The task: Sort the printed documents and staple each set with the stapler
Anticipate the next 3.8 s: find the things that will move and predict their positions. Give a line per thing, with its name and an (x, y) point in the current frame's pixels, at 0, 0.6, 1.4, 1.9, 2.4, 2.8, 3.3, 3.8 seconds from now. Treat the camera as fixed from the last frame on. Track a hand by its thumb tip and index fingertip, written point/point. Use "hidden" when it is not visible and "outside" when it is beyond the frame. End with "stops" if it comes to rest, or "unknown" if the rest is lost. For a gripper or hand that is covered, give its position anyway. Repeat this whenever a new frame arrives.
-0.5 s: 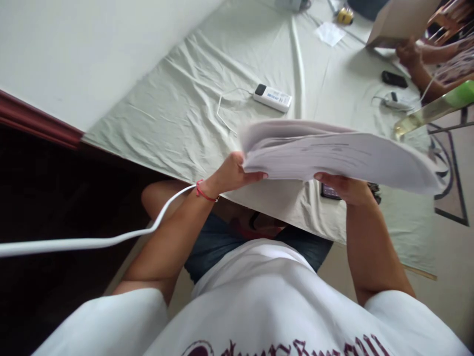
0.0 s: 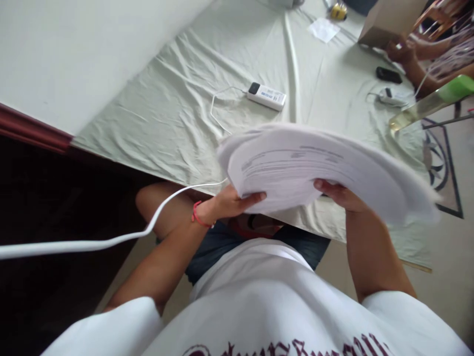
stack of printed white sheets: (307, 173) (283, 199) (288, 209) (281, 210) (285, 208) (287, 208) (286, 211) (280, 210)
left hand: (268, 200)/(268, 183) (267, 208)/(270, 201) (271, 207)/(274, 206) (248, 181)/(248, 181) (257, 178)/(261, 185) (268, 176)/(268, 174) (270, 180)/(268, 184) (261, 182)/(262, 183)
right hand: (310, 184)/(307, 166) (300, 188)/(294, 188) (278, 151)/(273, 158) (273, 154)/(272, 164) (269, 154)/(263, 158) (269, 151)/(265, 157) (269, 153)/(270, 163) (270, 159)/(268, 165)

